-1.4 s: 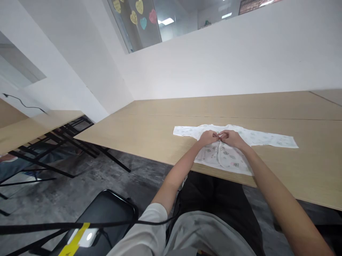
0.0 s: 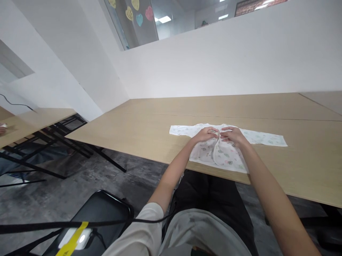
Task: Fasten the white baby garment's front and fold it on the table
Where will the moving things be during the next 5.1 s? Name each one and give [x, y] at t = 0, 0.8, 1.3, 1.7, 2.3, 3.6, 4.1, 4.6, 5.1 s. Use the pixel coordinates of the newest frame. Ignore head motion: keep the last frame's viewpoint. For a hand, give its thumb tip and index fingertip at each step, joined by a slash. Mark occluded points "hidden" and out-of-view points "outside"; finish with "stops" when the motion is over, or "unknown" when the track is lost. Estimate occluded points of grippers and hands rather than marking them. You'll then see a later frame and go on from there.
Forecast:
left hand: [218, 137]/[219, 135] [215, 148]/[213, 148] [217, 146]/[216, 147] [211, 132]/[212, 133] [215, 131]/[217, 130] [214, 129]/[215, 130] [211, 134]/[214, 136] [215, 139]/[218, 138] [216, 138]/[218, 138]
right hand: [218, 134]/[221, 130] [216, 150]/[221, 150] [217, 149]/[222, 149] [221, 132]/[222, 134] [218, 131]/[218, 134] [218, 132]/[218, 132] [216, 133]/[220, 138] [221, 138]/[223, 140] [219, 138]/[222, 139]

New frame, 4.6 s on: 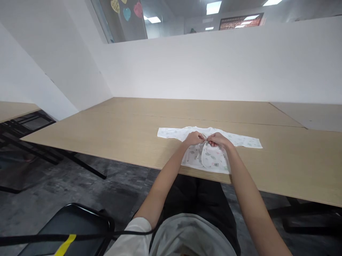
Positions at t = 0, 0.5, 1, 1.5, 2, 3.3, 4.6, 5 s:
left hand: [203, 142]/[206, 142] [204, 141]/[205, 141] [204, 139]/[202, 141] [203, 140]/[202, 142] [201, 146]/[202, 146] [203, 149]/[204, 149] [203, 150]/[202, 149] [204, 143]/[202, 142]
right hand: [208, 141]/[210, 143] [207, 141]/[210, 142] [205, 142]/[208, 143] [206, 142]/[210, 142] [203, 144]/[210, 145] [207, 151]/[207, 151] [205, 152]/[206, 151] [203, 151]/[207, 151]

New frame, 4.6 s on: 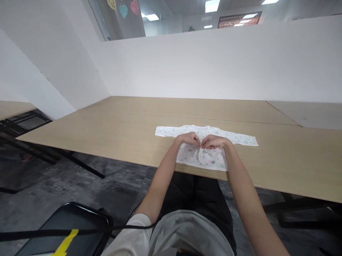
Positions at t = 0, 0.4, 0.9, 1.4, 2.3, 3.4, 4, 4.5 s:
left hand: [200, 148]/[199, 148] [201, 141]/[200, 141] [203, 143]/[204, 135] [202, 147]/[202, 134] [167, 131]/[166, 128] [149, 138]/[151, 138] [155, 139]/[154, 137] [153, 138]/[151, 132]
right hand: [202, 150]/[203, 149] [200, 149]/[204, 149] [198, 159]/[202, 151] [200, 172]/[201, 158] [237, 136]/[238, 136] [270, 149]/[271, 145] [252, 149]/[253, 149] [201, 136]/[201, 130]

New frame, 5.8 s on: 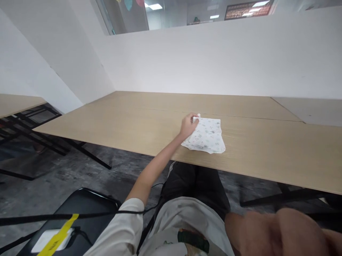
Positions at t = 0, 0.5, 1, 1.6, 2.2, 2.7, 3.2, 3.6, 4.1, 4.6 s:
white patterned baby shirt: [205, 135] [203, 134] [203, 134] [203, 135] [202, 136] [200, 135] [201, 135] [201, 135] [200, 135] [209, 112]
left hand: [196, 121]/[198, 119] [210, 141]/[214, 137] [182, 141]/[191, 139] [184, 141]/[186, 142] [183, 126]/[184, 119] [182, 126]/[185, 122] [180, 126]/[183, 121] [184, 126]/[186, 125] [184, 126]/[186, 125] [184, 96]/[184, 95]

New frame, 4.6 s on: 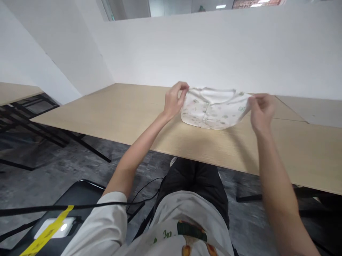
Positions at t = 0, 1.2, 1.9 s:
white patterned baby shirt: [213, 109] [202, 144] [205, 134]
left hand: [188, 90]/[188, 89] [167, 124]/[165, 123] [202, 122]/[202, 124]
right hand: [250, 98]/[249, 100] [248, 134]/[251, 135] [207, 122]/[205, 124]

